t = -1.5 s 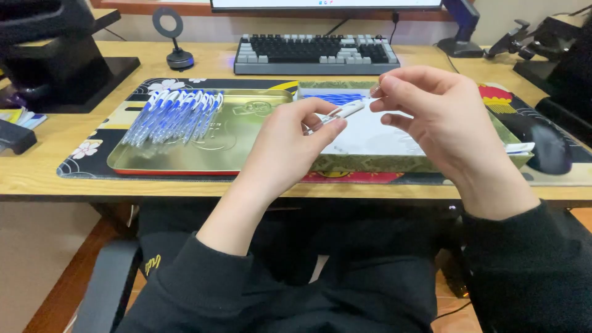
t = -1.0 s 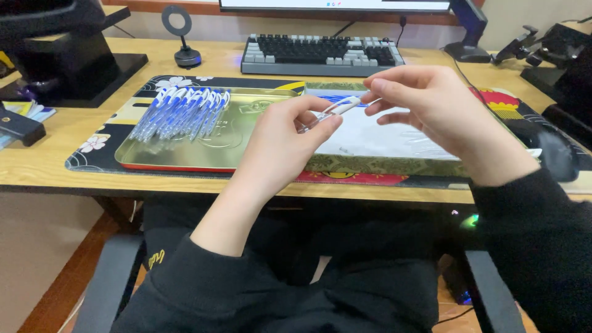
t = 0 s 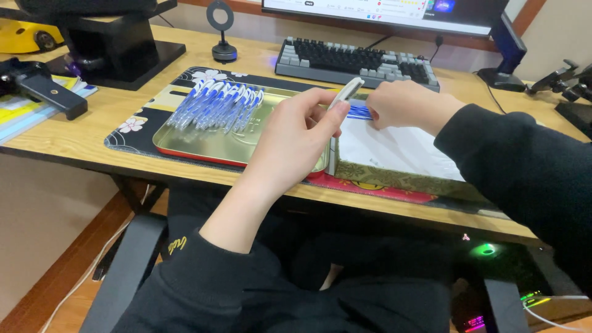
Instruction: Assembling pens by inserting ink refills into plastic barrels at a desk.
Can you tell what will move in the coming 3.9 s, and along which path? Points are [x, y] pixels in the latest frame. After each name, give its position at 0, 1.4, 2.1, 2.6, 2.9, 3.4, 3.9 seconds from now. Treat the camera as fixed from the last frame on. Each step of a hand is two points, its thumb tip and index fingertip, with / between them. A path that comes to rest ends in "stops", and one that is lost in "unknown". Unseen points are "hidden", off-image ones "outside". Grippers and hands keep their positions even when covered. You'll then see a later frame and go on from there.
clear pen barrel with white clip: [339, 100] [365, 98] [363, 101] [352, 109] [349, 109] [366, 120] [395, 126]
blue ink refill: hidden [449, 49] [401, 81] hidden hidden hidden hidden
blue pen plunger: hidden hidden hidden hidden hidden [463, 110] [447, 112]
left hand: [345, 108]/[350, 103] [372, 104]/[368, 101] [373, 107]/[371, 104] [362, 114]/[359, 110] [358, 115]/[356, 110] [384, 121]/[378, 116] [423, 120]/[409, 150]
right hand: [376, 125]/[378, 117] [444, 56]/[453, 43] [398, 93]/[384, 84] [475, 131]/[474, 127] [478, 142]/[478, 141] [449, 114]/[445, 119] [449, 106]/[429, 115]

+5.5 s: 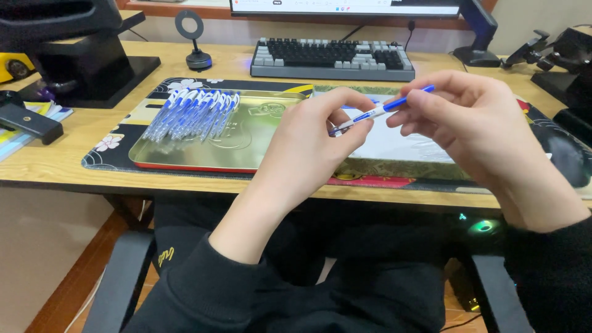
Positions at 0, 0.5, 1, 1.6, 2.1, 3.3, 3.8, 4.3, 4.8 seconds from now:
clear pen barrel with white clip: [350, 124] [353, 122] [348, 128] [342, 119] [338, 112] hidden hidden hidden hidden
blue pen plunger: [408, 99] [390, 106] [380, 113] [365, 108] [362, 99] hidden hidden hidden hidden
clear pen barrel with white clip: hidden hidden hidden hidden hidden hidden [455, 141] [449, 139] [370, 104]
left hand: [367, 123]/[374, 115] [367, 122]/[373, 114] [364, 128]/[369, 120] [351, 125]/[361, 107] [341, 117]/[354, 99] [240, 97]/[218, 94] [265, 90]/[262, 95] [275, 89]/[278, 98] [380, 111]/[371, 116]
right hand: [413, 96]/[402, 94] [390, 100]/[375, 105] [388, 108]/[378, 124] [396, 120]/[374, 103] [404, 122]/[382, 108] [470, 93]/[448, 90] [453, 139]/[453, 141] [452, 125]/[450, 127] [386, 101]/[385, 100]

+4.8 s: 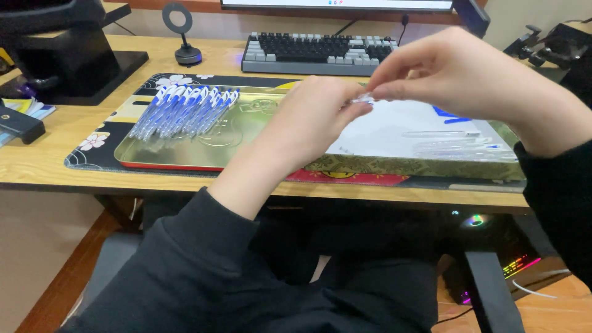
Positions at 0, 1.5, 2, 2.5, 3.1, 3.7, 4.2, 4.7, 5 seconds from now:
clear pen barrel with white clip: [361, 99] [322, 124] [317, 125] [320, 124] [317, 119] [303, 120] [271, 123] [277, 121] [315, 113]
blue ink refill: hidden hidden hidden hidden hidden hidden hidden [345, 86] [421, 49]
left hand: [371, 106]/[363, 111] [322, 133]/[323, 124] [317, 134]/[316, 125] [321, 135]/[318, 125] [317, 129]/[316, 120] [304, 129]/[304, 121] [272, 130]/[274, 120] [281, 128]/[280, 121] [320, 121]/[313, 113]
right hand: [377, 95]/[377, 95] [362, 88]/[358, 86] [360, 92]/[355, 91] [363, 93]/[359, 91] [361, 96]/[345, 87] [352, 101]/[353, 107] [342, 106]/[347, 106] [348, 97]/[354, 96] [417, 56]/[416, 54]

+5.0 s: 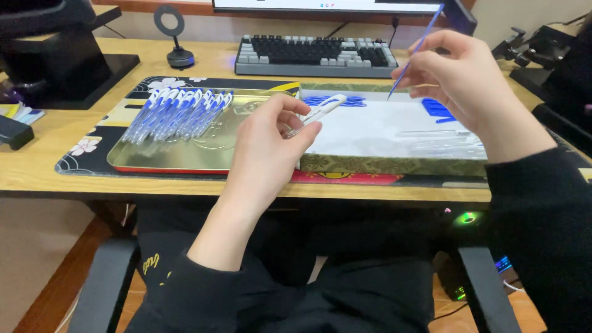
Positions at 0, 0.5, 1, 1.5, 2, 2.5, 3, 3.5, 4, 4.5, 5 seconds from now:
clear pen barrel with white clip: [312, 117] [331, 112] [326, 109] [293, 114] [294, 116] [296, 117] [294, 113] [318, 105] [319, 105] [322, 106] [327, 109]
blue ink refill: [414, 52] [424, 59] [408, 59] hidden hidden hidden hidden hidden hidden hidden hidden
blue pen plunger: hidden hidden hidden [448, 121] [444, 121] [442, 118] [454, 116] [415, 52] [380, 53] [367, 67] [361, 82]
left hand: [317, 124]/[309, 116] [334, 120]/[326, 110] [331, 116]/[325, 110] [300, 117]/[295, 111] [300, 118]/[295, 112] [301, 120]/[296, 115] [297, 120]/[295, 112] [327, 105]/[337, 85] [353, 86]/[357, 91] [352, 86]/[358, 93] [359, 95]/[366, 105]
right hand: [410, 59]/[409, 57] [418, 62]/[431, 55] [398, 66]/[406, 64] [438, 107]/[449, 112] [443, 122]/[442, 130] [443, 121]/[444, 128] [443, 104]/[434, 101] [428, 40]/[426, 24] [388, 49]/[389, 29] [375, 65]/[370, 52] [375, 78]/[368, 63]

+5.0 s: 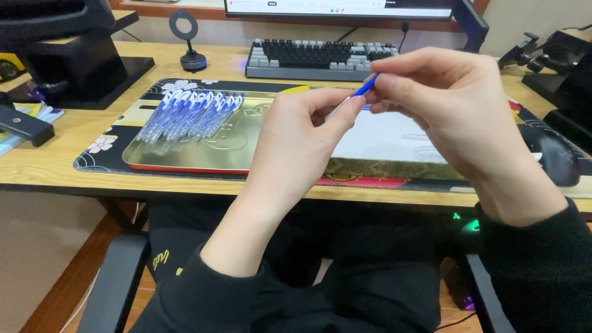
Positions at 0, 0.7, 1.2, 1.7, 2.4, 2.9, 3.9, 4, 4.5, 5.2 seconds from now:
clear pen barrel with white clip: [331, 113] [337, 123] [315, 117] [334, 120] [329, 113] [328, 105] [177, 99] hidden hidden hidden
blue pen plunger: [365, 87] [356, 113] [337, 101] [359, 113] [361, 102] [363, 92] hidden hidden hidden hidden
left hand: [363, 100]/[370, 110] [360, 120]/[356, 142] [326, 120]/[332, 99] [341, 125]/[345, 113] [334, 116]/[331, 117] [341, 107]/[338, 101] [186, 98]/[178, 95] [190, 93]/[186, 93] [216, 87]/[223, 88] [259, 101]/[266, 104]
right hand: [379, 83]/[373, 69] [362, 117]/[349, 105] [386, 112]/[367, 101] [375, 129]/[358, 102] [371, 131]/[364, 93] [379, 128]/[372, 80] [451, 117]/[436, 122] [449, 130]/[448, 133] [452, 133]/[452, 140] [438, 137]/[436, 139]

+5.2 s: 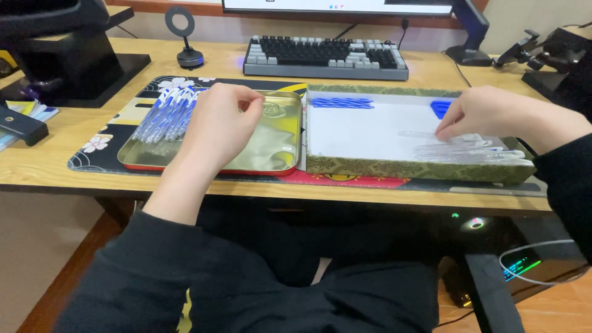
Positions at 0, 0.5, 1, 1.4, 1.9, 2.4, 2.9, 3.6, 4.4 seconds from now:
clear pen barrel with white clip: [438, 135] [356, 96] [281, 119] [296, 122] [313, 109] [300, 110] [313, 101] [335, 119] [344, 112]
small metal spring: hidden hidden hidden hidden hidden [324, 147] [329, 139] [372, 102] [389, 95]
left hand: [259, 100]/[265, 102] [351, 107]/[350, 84] [270, 141]/[278, 122] [283, 143]/[291, 123] [302, 127]/[309, 107] [290, 130]/[299, 110] [316, 124]/[311, 108] [326, 134]/[320, 136] [344, 118]/[338, 122]
right hand: [439, 136]/[437, 138] [376, 82]/[368, 88] [322, 150]/[323, 153] [319, 153]/[323, 153] [334, 155]/[339, 153] [324, 146]/[323, 149] [330, 131]/[325, 130] [374, 107]/[372, 101] [400, 82]/[400, 75]

